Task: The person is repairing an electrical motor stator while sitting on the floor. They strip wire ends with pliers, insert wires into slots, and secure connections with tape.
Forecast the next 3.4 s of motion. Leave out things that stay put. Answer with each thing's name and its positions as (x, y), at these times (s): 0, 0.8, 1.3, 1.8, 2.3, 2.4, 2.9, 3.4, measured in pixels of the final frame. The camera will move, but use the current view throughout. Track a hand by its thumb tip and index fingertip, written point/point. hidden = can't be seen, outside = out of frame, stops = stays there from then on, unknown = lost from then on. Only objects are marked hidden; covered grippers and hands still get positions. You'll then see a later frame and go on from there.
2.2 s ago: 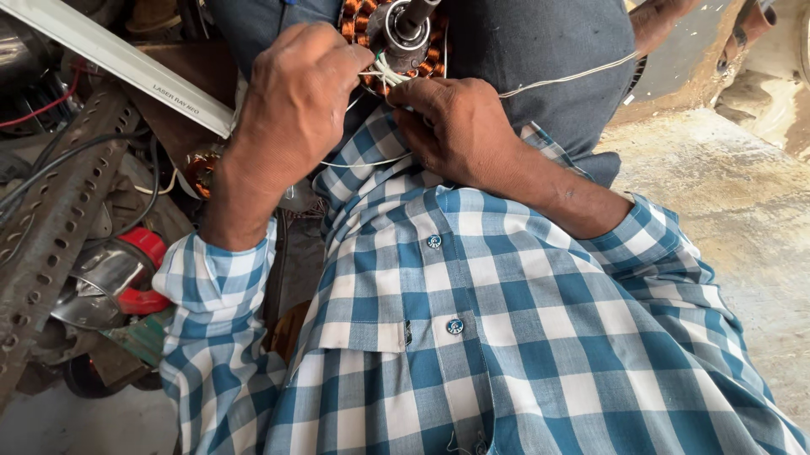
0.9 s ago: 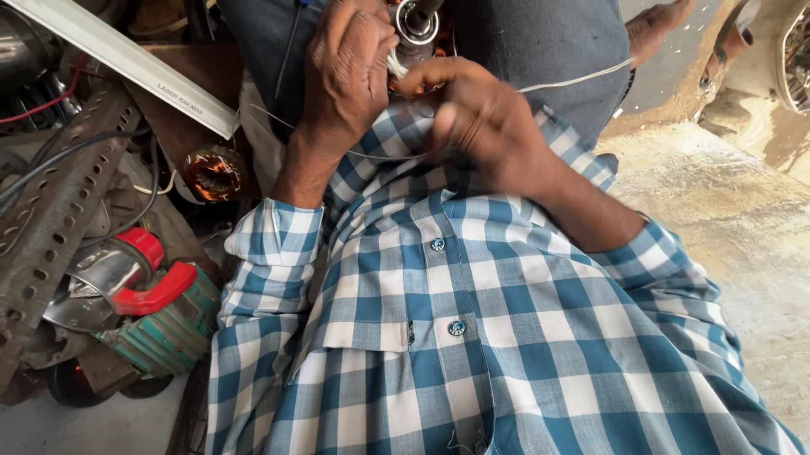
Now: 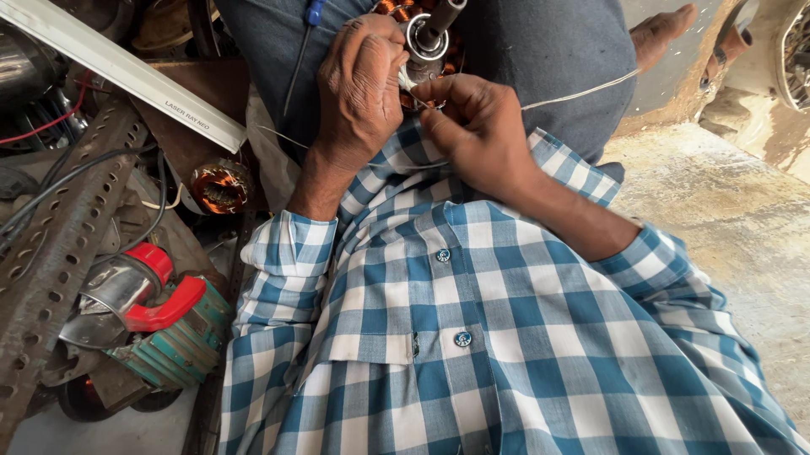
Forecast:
white binding string: (563, 97) (577, 98) (560, 108) (554, 111) (558, 108) (560, 106) stops
left hand: (405, 45)/(399, 54) (392, 107)/(389, 108) (394, 72)/(389, 60) (409, 76)/(405, 54) (411, 73)/(401, 54) (411, 74)/(401, 58) (413, 96)/(406, 66) (390, 53)/(382, 70)
right hand: (428, 115)/(416, 96) (442, 119)/(429, 104) (412, 95)/(409, 93) (423, 87)/(425, 86) (427, 89)/(423, 85) (425, 91)/(421, 89) (426, 95)/(423, 94) (431, 125)/(430, 117)

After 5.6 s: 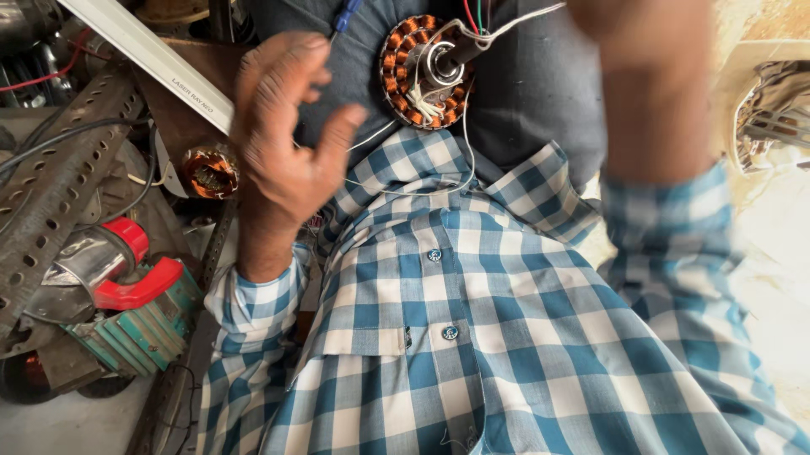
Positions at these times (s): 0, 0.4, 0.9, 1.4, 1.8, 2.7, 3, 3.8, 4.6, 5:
copper-wound motor stator with lead wires: (428, 72) (428, 72) (428, 72) (428, 72) (428, 72) (428, 72) (428, 72) (407, 58) (421, 69) (420, 74)
orange matchbox: hidden (430, 124) (445, 122) (424, 158) (443, 157) (427, 137) (433, 144) hidden (458, 123) (451, 122)
matchstick: hidden hidden hidden hidden (404, 175) (406, 148) (393, 135) (366, 107) (426, 125) (451, 153)
left hand: (367, 108)/(327, 59) (415, 134)/(419, 112) (444, 166)/(440, 148) (422, 190)/(418, 182) (391, 163)/(383, 163) (417, 154)/(436, 128) (374, 134)/(379, 120) (367, 108)/(360, 102) (419, 131)/(414, 125) (434, 142)/(430, 141)
right hand: (465, 43)/outside (445, 162)/(459, 100) (469, 113)/(456, 103) (439, 136)/(421, 118) (463, 131)/(440, 124) (450, 169)/(421, 117) (428, 172)/(418, 124) (413, 97)/(395, 75) (461, 88)/(452, 99) (459, 91)/(450, 103)

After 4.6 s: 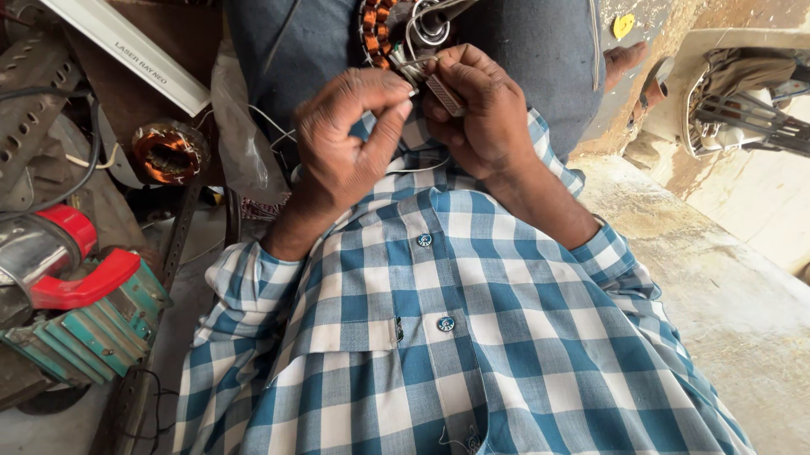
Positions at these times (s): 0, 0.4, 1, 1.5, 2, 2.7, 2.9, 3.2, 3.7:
copper-wound motor stator with lead wires: (405, 32) (404, 38) (419, 49) stops
matchstick: (414, 92) (441, 123) (401, 49) (404, 52) stops
left hand: (405, 99)/(400, 91) (422, 111)/(419, 109) (388, 35)/(390, 34) (398, 32)/(398, 35) stops
right hand: (447, 56)/(439, 68) (445, 60)/(436, 72) (443, 74)/(452, 65) (440, 64)/(444, 54) (437, 62)/(439, 54) (431, 64)/(437, 59) stops

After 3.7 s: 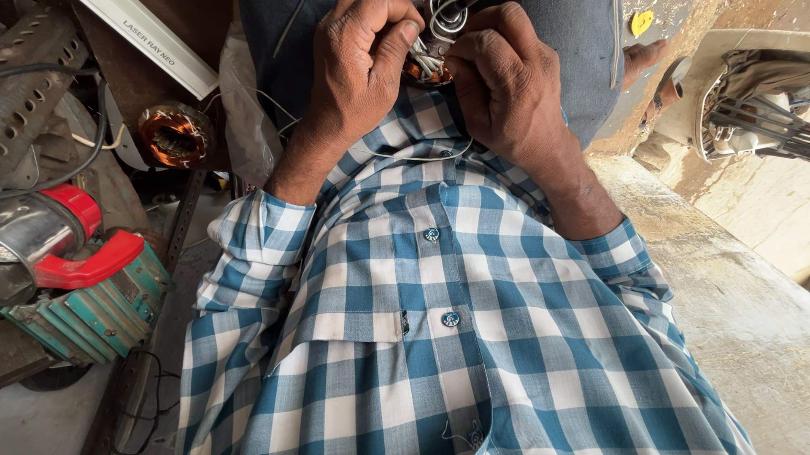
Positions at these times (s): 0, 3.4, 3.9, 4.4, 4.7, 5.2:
copper-wound motor stator with lead wires: (433, 45) (423, 24) (422, 24) (427, 32) (424, 23) (427, 3)
white binding string: (616, 35) (616, 35) outside (492, 77) (464, 59) (458, 43)
orange-handled scissors: hidden hidden hidden (538, 76) (439, 121) (421, 90)
left hand: (415, 17)/(415, 29) (417, 83)/(404, 50) (400, 40)/(391, 38) (404, 36)/(395, 38) (403, 30)/(389, 36) (405, 41)/(402, 47)

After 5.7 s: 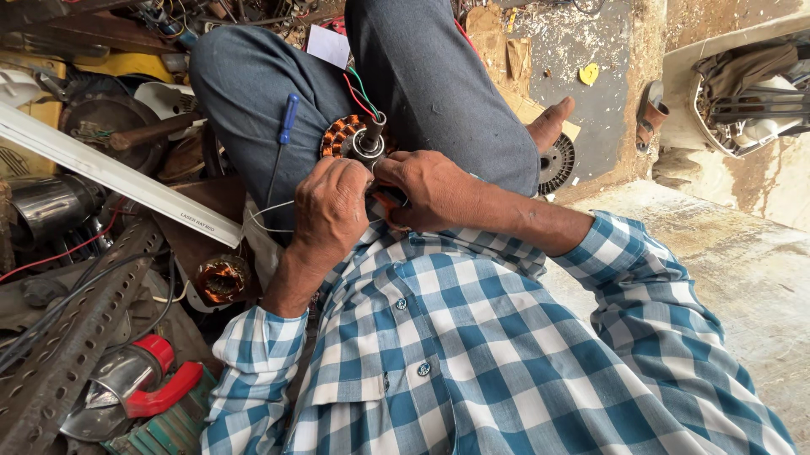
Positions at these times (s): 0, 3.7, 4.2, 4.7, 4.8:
copper-wound motor stator with lead wires: (358, 144) (379, 164) (374, 161) (383, 175) (386, 173)
white binding string: (375, 171) (438, 245) stops
orange-handled scissors: (383, 195) hidden hidden hidden (458, 145)
left hand: (364, 173)/(363, 180) (388, 107)/(386, 91) (367, 108)/(373, 88) (404, 119)/(397, 108) (406, 113)/(402, 103)

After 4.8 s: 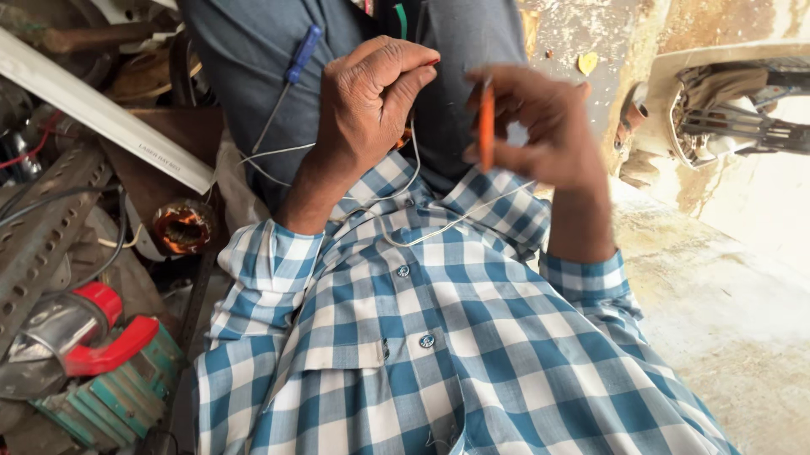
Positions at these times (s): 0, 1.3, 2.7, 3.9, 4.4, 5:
copper-wound motor stator with lead wires: (402, 134) hidden (397, 119) hidden (401, 142) (402, 143)
orange-handled scissors: (486, 116) (447, 118) (487, 94) (454, 103) (451, 110) (542, 51)
left hand: (435, 68)/(432, 56) (436, 73)/(431, 72) (434, 50)/(412, 29) (443, 65)/(436, 66) (440, 68)/(433, 71) (437, 72)/(436, 79)
right hand: (470, 145)/(471, 72) (452, 149)/(448, 82) (468, 128)/(477, 59) (452, 138)/(456, 85) (440, 149)/(447, 77) (520, 88)/(517, 34)

